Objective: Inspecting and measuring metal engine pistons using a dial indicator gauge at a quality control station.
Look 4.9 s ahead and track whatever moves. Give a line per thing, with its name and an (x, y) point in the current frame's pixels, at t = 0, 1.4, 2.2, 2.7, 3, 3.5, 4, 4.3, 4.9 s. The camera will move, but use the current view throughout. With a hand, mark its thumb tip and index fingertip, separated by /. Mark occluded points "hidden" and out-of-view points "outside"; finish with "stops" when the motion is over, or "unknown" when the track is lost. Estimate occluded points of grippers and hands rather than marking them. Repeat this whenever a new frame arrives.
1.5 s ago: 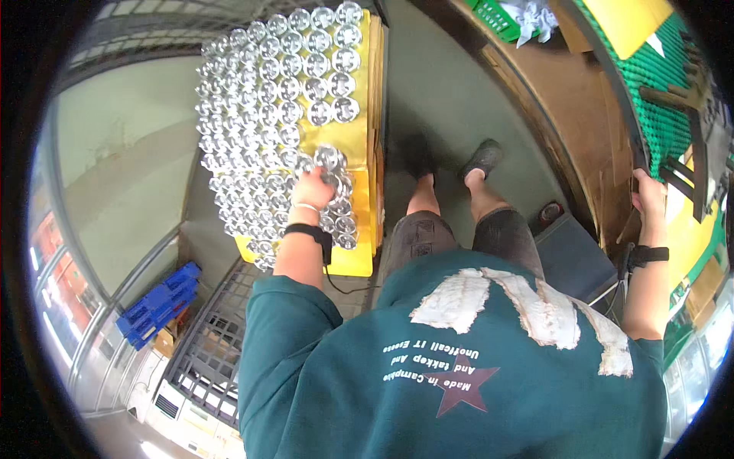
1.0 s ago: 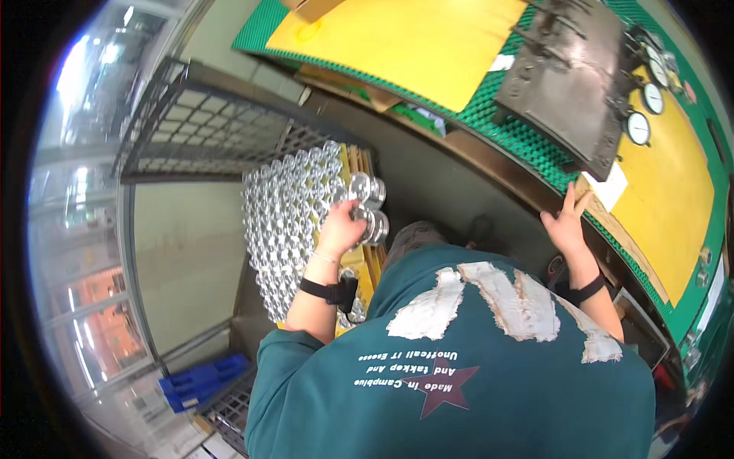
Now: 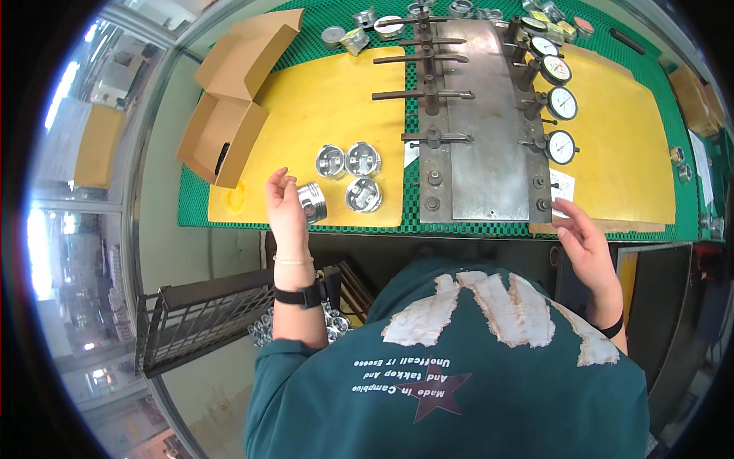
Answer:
silver metal piston: (309, 203) (500, 151) (497, 137) stops
left hand: (298, 182)/(292, 172) (462, 179)/(466, 130) (487, 164)/(491, 108) (490, 162)/(491, 105) (490, 161)/(490, 104) (490, 162)/(488, 103) (487, 159)/(493, 103) (486, 163)/(494, 110) unknown
right hand: (558, 234)/(558, 201) (514, 188)/(523, 123) (508, 209)/(514, 160) (508, 206)/(515, 158) stops

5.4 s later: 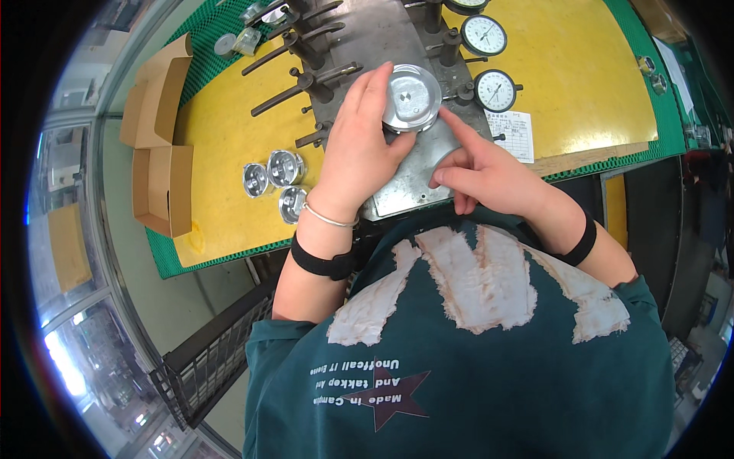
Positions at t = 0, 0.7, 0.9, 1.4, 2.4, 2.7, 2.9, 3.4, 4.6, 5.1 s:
silver metal piston: (408, 99) (400, 59) (399, 55) (398, 54) (383, 20) (383, 19) (383, 18) (390, 19) outside outside
left hand: (406, 131)/(392, 67) (402, 86)/(382, 31) (400, 82)/(381, 27) (399, 82)/(380, 26) (383, 45)/(367, 7) (381, 49)/(363, 1) (382, 43)/(366, 10) (386, 42)/(376, 4) (383, 14)/outside (382, 12)/outside
right hand: (441, 177)/(444, 118) (413, 134)/(434, 81) (414, 134)/(433, 77) (412, 135)/(432, 75) (383, 52)/(385, 40) (382, 50)/(401, 35) (382, 49)/(397, 34) (402, 47)/(414, 31) unknown

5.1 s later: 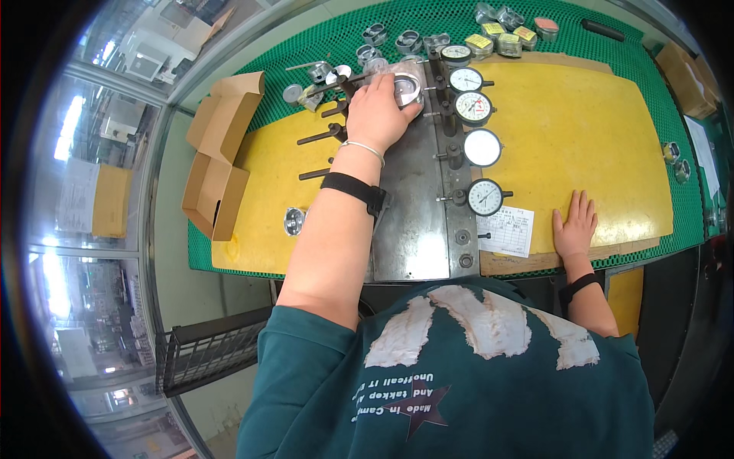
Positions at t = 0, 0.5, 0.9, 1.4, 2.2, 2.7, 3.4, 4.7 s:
silver metal piston: (404, 91) (399, 79) (400, 74) (398, 73) (343, 12) (563, 228) (519, 97) (505, 112)
silver metal piston: (296, 220) (296, 220) (296, 220) (296, 220) (296, 220) (296, 220) (296, 220) (412, 243)
left hand: (415, 107)/(391, 76) (404, 97)/(386, 69) (407, 88)/(389, 59) (406, 87)/(387, 57) (374, 11)/outside (553, 246)/(537, 209) (337, 321)/(324, 304) (357, 243)/(376, 240)

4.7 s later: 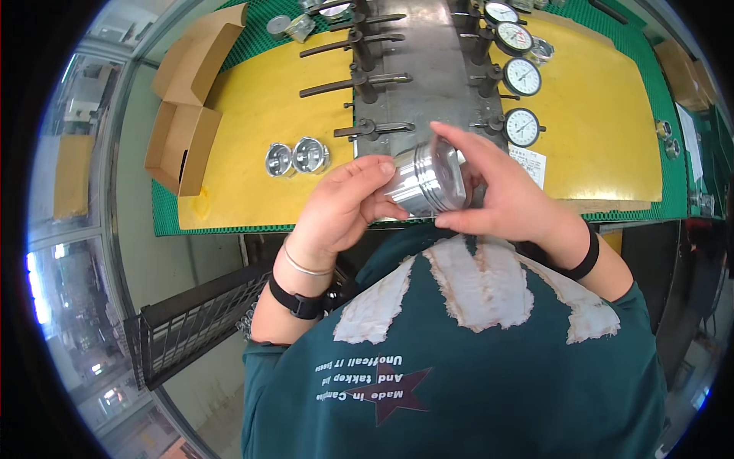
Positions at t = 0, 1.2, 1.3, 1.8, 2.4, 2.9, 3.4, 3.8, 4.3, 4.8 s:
silver metal piston: (427, 179) (444, 120) (444, 121) (444, 120) (444, 119) (448, 117) (448, 118) (449, 117) (447, 116) (476, 167)
left hand: (386, 167)/(406, 165) (436, 149)/(431, 85) unknown
right hand: (447, 218)/(438, 126) (465, 195)/(472, 142) (465, 195)/(471, 142) (465, 195)/(471, 144) (464, 195)/(471, 142) (469, 186)/(475, 142) (468, 193)/(471, 142) unknown

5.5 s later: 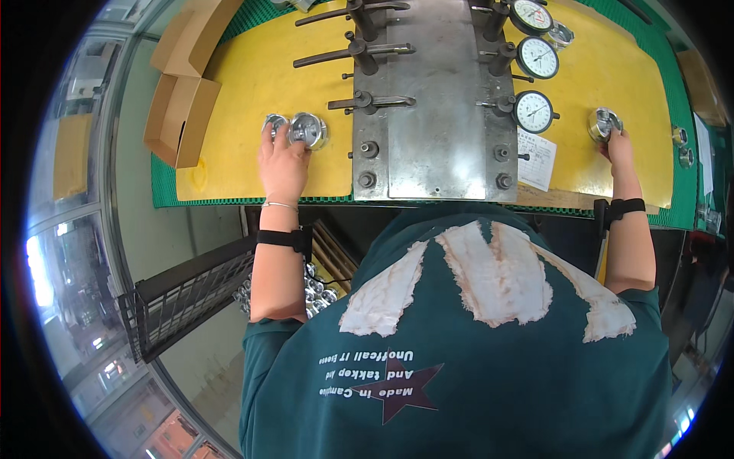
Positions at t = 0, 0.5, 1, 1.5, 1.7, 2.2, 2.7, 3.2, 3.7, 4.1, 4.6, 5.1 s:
silver metal piston: (306, 131) (339, 148) (440, 129) (452, 98) (452, 94) (452, 93) (449, 92) (453, 95) (452, 93) (455, 91) (629, 152) (646, 157)
left hand: (304, 154)/(303, 140) (291, 155)/(311, 145) (424, 159)/(433, 92) (444, 130)/(440, 63) unknown
right hand: (609, 126)/(609, 127) (487, 175)/(480, 100) (451, 165)/(441, 86) (468, 178)/(476, 122) (470, 177)/(477, 120) (468, 174)/(475, 118) (470, 172)/(477, 119) (473, 171)/(478, 122) (469, 174)/(476, 121) (471, 175)/(478, 121) (632, 159)/(625, 143) (645, 165)/(641, 162)

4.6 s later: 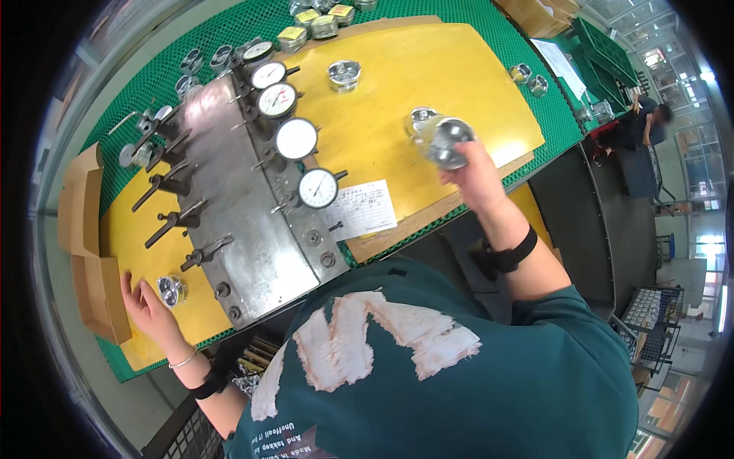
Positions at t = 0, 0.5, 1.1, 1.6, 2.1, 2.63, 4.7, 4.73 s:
silver metal piston: (448, 142) (496, 118) (501, 117) stops
silver metal piston: (172, 290) (173, 291) (164, 321) (269, 240) (268, 213) (264, 203) (370, 67) (370, 67)
left hand: (148, 285)/(131, 275) (183, 319)/(166, 303) (150, 325)/(156, 317) (242, 286)/(219, 247) (264, 251)/(229, 202) (262, 242)/(226, 192) (254, 321)/(244, 294) (258, 320)/(246, 292)
right hand: (458, 145)/(447, 133) (499, 125)/(496, 125) (388, 152)/(378, 118) (277, 281)/(238, 221) (301, 276)/(291, 221) (296, 271)/(290, 216) (449, 96)/(442, 89) (462, 104)/(455, 97)

